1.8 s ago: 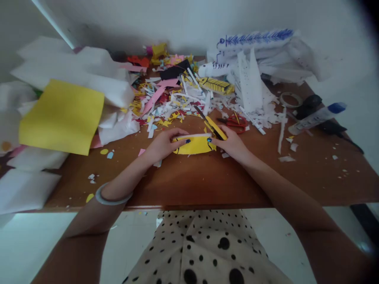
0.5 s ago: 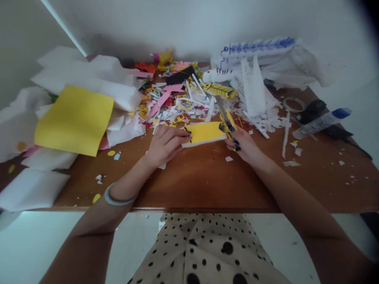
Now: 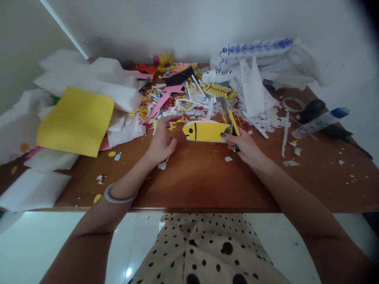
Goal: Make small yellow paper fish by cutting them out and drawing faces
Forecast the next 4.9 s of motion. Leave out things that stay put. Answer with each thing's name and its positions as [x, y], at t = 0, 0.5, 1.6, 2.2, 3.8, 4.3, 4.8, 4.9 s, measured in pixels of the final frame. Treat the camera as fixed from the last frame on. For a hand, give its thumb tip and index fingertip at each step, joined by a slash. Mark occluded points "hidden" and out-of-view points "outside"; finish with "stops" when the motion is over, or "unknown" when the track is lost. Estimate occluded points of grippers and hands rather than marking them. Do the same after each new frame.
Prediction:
yellow paper and foam fish: [206, 132] [204, 137] [202, 140] [200, 139] [201, 140] [204, 138] [199, 140] [199, 139]
yellow utility knife: [232, 124] [229, 126] [228, 127] [225, 126] [228, 126] [227, 130] [235, 126] [231, 126]
left hand: [178, 136]/[181, 120] [191, 143]/[187, 134] [181, 145]/[185, 146] [192, 149]/[191, 130] [191, 145]/[189, 127] [190, 154]/[195, 137] [190, 148]/[190, 137] [189, 147]/[189, 135]
right hand: [221, 136]/[227, 131] [218, 140]/[223, 131] [220, 136]/[222, 130] [217, 141]/[222, 133] [218, 139]/[223, 130] [220, 138]/[224, 134] [236, 121]/[230, 126] [233, 123]/[228, 127]

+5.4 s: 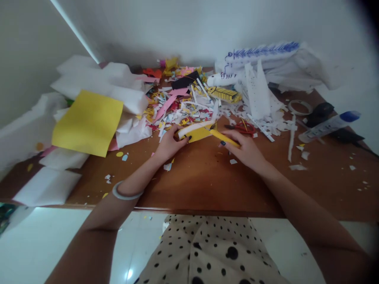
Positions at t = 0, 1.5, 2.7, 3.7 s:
yellow paper and foam fish: [197, 132] [185, 138] [180, 134] [181, 132]
yellow utility knife: [223, 138] [205, 146] stops
left hand: [189, 139]/[185, 133] [189, 132]/[188, 133] stops
right hand: [225, 144]/[221, 135] [208, 157]/[205, 143] [211, 156]/[206, 143] [211, 156]/[205, 145]

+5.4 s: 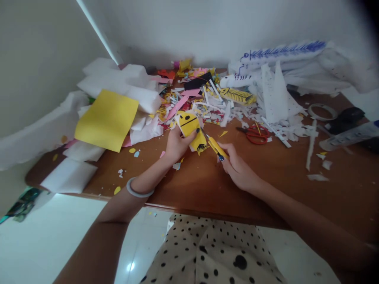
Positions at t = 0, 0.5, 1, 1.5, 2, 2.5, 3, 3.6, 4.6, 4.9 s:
yellow paper and foam fish: [192, 131] [188, 129] [189, 133] [198, 141] [208, 150] [208, 154] [207, 156] [206, 148] [209, 146] [210, 144]
yellow utility knife: [216, 148] [217, 150] [227, 143] [234, 138] [242, 138] stops
thin white foam offcut: hidden hidden [199, 124] [210, 136] [223, 147] [223, 150] [224, 154] [259, 128] hidden hidden
left hand: [197, 130]/[193, 128] [196, 130]/[192, 128] [192, 128]/[191, 128] [203, 141]/[203, 139] [215, 154]/[214, 149] [214, 158]/[214, 153] [214, 159]/[214, 155] [211, 151]/[211, 147] [210, 143]/[209, 139] [212, 150]/[209, 140]

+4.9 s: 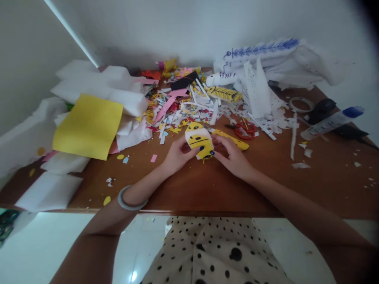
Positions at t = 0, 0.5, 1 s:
left hand: [202, 149]/[199, 139] [202, 152]/[197, 136] [196, 144]/[190, 138]

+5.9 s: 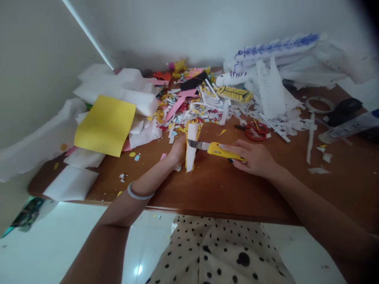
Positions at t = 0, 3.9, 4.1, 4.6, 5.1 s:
yellow paper and foam fish: [192, 147] [188, 157] [188, 157] [188, 159] hidden
yellow utility knife: [220, 151] [215, 158] stops
right hand: [232, 158]/[221, 147] [226, 163]/[215, 156] [226, 163]/[215, 156] stops

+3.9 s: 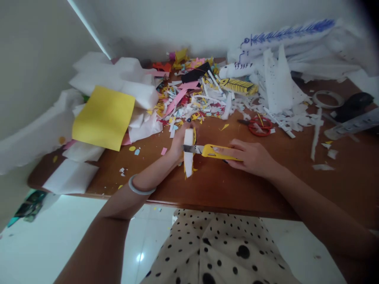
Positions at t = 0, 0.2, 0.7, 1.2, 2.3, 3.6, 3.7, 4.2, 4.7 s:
yellow paper and foam fish: [189, 151] [190, 151] [190, 154] hidden [192, 155] [194, 155] [197, 156] [210, 160] [208, 166]
yellow utility knife: [217, 152] [216, 152] [217, 152] [216, 150] [219, 144] [233, 124] [231, 130] [237, 128] [239, 128]
short white foam offcut: hidden hidden hidden hidden [195, 137] [203, 139] [206, 139] [222, 141] [228, 141]
right hand: [228, 158]/[217, 151] [228, 157]/[217, 150] [229, 158]/[219, 151] [230, 156]/[220, 149] [232, 152]/[221, 142] [224, 146]/[229, 135] [220, 150]/[226, 138] [228, 144]/[234, 137] [232, 142]/[238, 133]

